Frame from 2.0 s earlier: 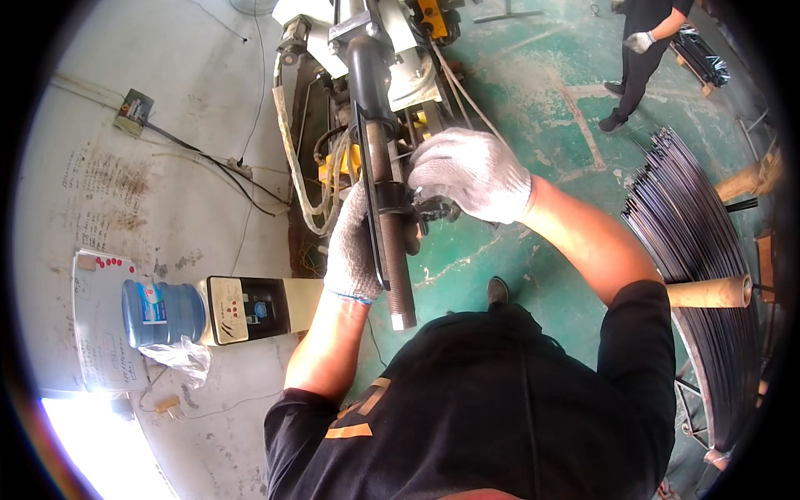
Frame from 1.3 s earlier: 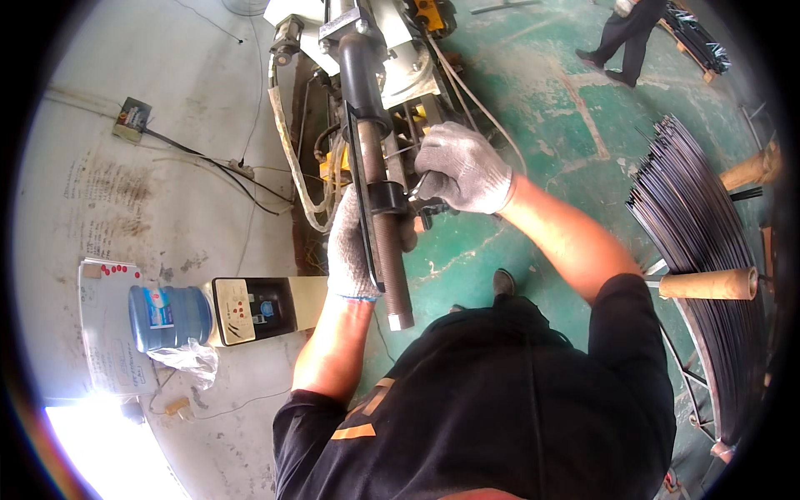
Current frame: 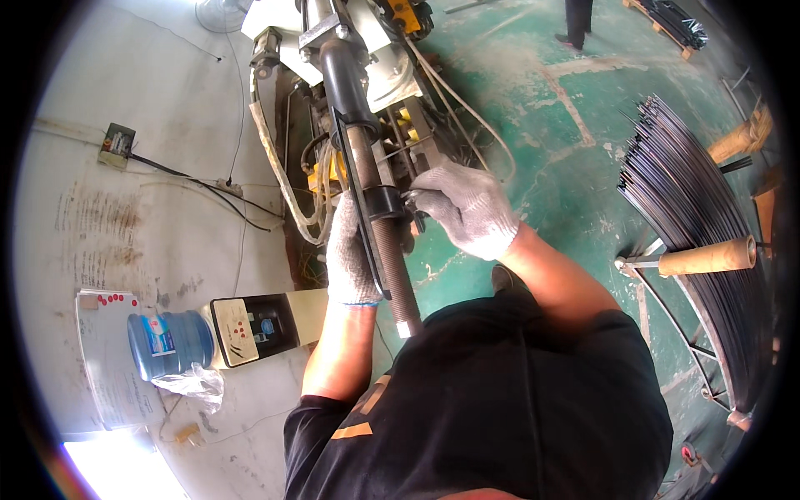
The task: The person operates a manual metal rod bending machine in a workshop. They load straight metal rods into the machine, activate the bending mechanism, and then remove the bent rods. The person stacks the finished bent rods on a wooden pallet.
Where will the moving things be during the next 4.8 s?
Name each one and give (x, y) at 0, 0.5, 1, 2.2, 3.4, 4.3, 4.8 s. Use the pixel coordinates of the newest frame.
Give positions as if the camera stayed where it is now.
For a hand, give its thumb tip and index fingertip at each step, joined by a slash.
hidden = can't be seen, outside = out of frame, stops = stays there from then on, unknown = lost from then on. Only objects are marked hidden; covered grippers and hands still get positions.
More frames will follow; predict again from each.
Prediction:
bundle of dark metal rods: hidden hidden hidden hidden (695, 175) (650, 105) (602, 39)
left hand: (343, 196)/(387, 193) (391, 266)/(399, 272) (530, 221)/(528, 223) (586, 60)/(584, 66) (663, 85)/(661, 88) (691, 164)/(686, 161) (686, 113)/(684, 110)
right hand: (425, 198)/(424, 188) (568, 216)/(576, 201) (635, 179)/(641, 174) (662, 143)/(666, 171) (668, 144)/(662, 144) (548, 18)/(539, 22) (516, 2)/outside

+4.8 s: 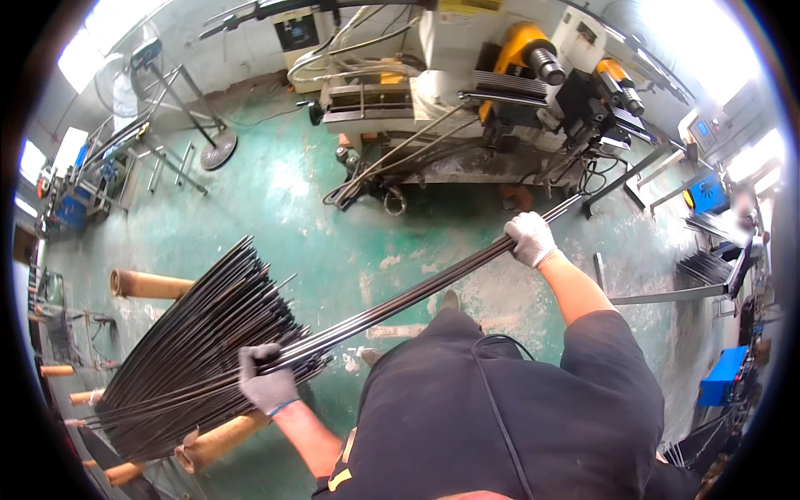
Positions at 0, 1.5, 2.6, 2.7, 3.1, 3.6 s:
bundle of dark metal rods: (388, 309) (487, 112) (488, 108) (486, 108) (488, 106) (480, 109)
left hand: (238, 352)/(245, 357) (345, 94)/(360, 96) (352, 90)/(363, 88) (332, 95)/(342, 92) (381, 87)/(392, 90) (378, 88)/(394, 88)
right hand: (510, 239)/(514, 236) (562, 116)/(559, 116) (559, 109)/(555, 110) (569, 112)/(566, 113) (562, 110)/(557, 113) (584, 118)/(574, 121)

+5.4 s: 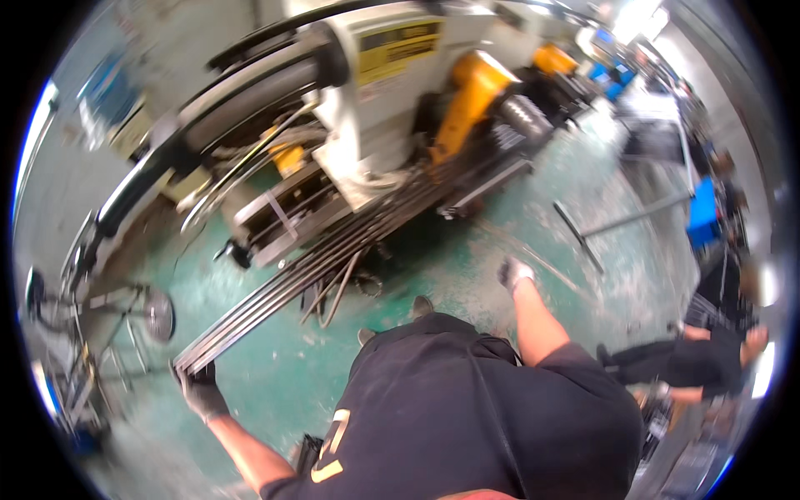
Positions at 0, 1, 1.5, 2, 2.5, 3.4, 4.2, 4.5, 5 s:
bundle of dark metal rods: (431, 187) (491, 152) (491, 152) (491, 152) (491, 152) (491, 152) (491, 152) (491, 152) (475, 122)
left hand: (178, 368)/(174, 355) (255, 359)/(269, 350) (394, 290)/(393, 292) (383, 293)/(377, 290) (454, 267)/(449, 265) (477, 306)/(469, 308) (299, 246)/(299, 227) outside outside
right hand: (507, 257)/(506, 259) (502, 260)/(501, 266) (523, 245)/(523, 250) (525, 229)/(526, 235) (534, 229)/(536, 236) (543, 237)/(542, 240) (616, 108)/(612, 112) (633, 45)/(628, 48) (614, 14)/(620, 16)

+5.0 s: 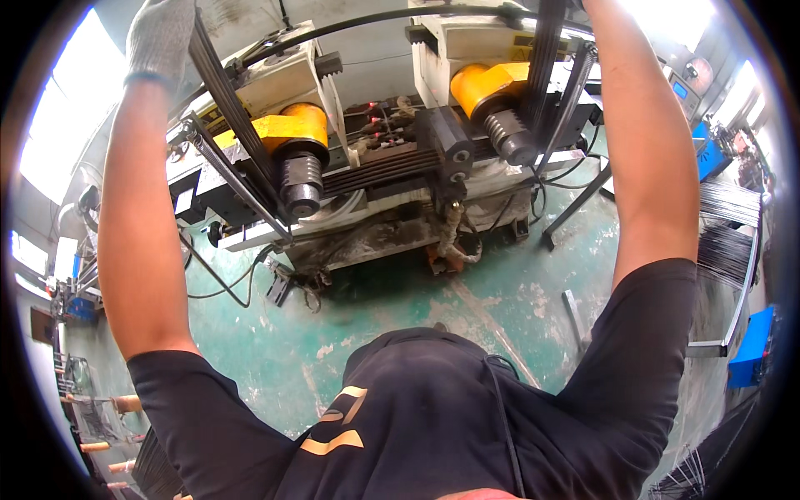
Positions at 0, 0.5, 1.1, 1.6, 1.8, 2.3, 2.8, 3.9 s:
bundle of dark metal rods: (381, 169) (389, 171) (387, 172) (388, 172) (392, 178) (398, 180) (395, 181) (426, 258)
left hand: outside outside/(216, 4) (219, 4)/(219, 9) (205, 15)/(205, 17) (203, 37)/(203, 38) (216, 41)/(221, 30) (209, 46)/(217, 31) (185, 132)/(181, 123)
right hand: outside (571, 2)/outside (580, 13)/(595, 1) (579, 12)/outside (584, 14)/outside (586, 16)/outside (582, 15)/outside (643, 86)/(652, 75)

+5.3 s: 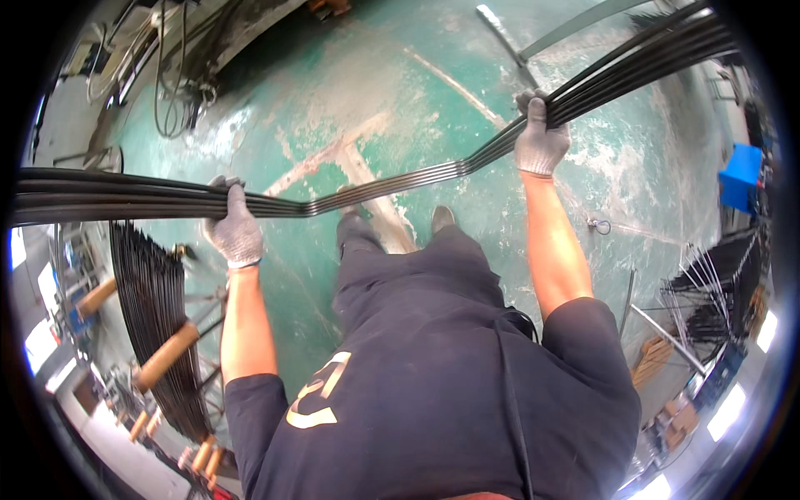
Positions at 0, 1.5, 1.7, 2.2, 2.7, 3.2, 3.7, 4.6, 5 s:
bundle of dark metal rods: (388, 186) (463, 182) (462, 178) (468, 182) (481, 211) (482, 217) (493, 211) (485, 216) (486, 214)
left hand: (238, 187)/(229, 178) (373, 207)/(368, 200) (378, 214)/(374, 207) (383, 234)/(370, 228) (387, 251)/(365, 243) (393, 258)/(369, 250) (382, 262)/(358, 254) (389, 265)/(364, 256) (383, 265)/(364, 257)
right hand: (539, 102)/(540, 97) (533, 134)/(530, 131) (527, 144)/(524, 141) (539, 158)/(542, 147) (577, 160)/(584, 141) (578, 164)/(587, 142) (571, 174)/(584, 147) (579, 173)/(590, 151) (577, 176)/(589, 153)

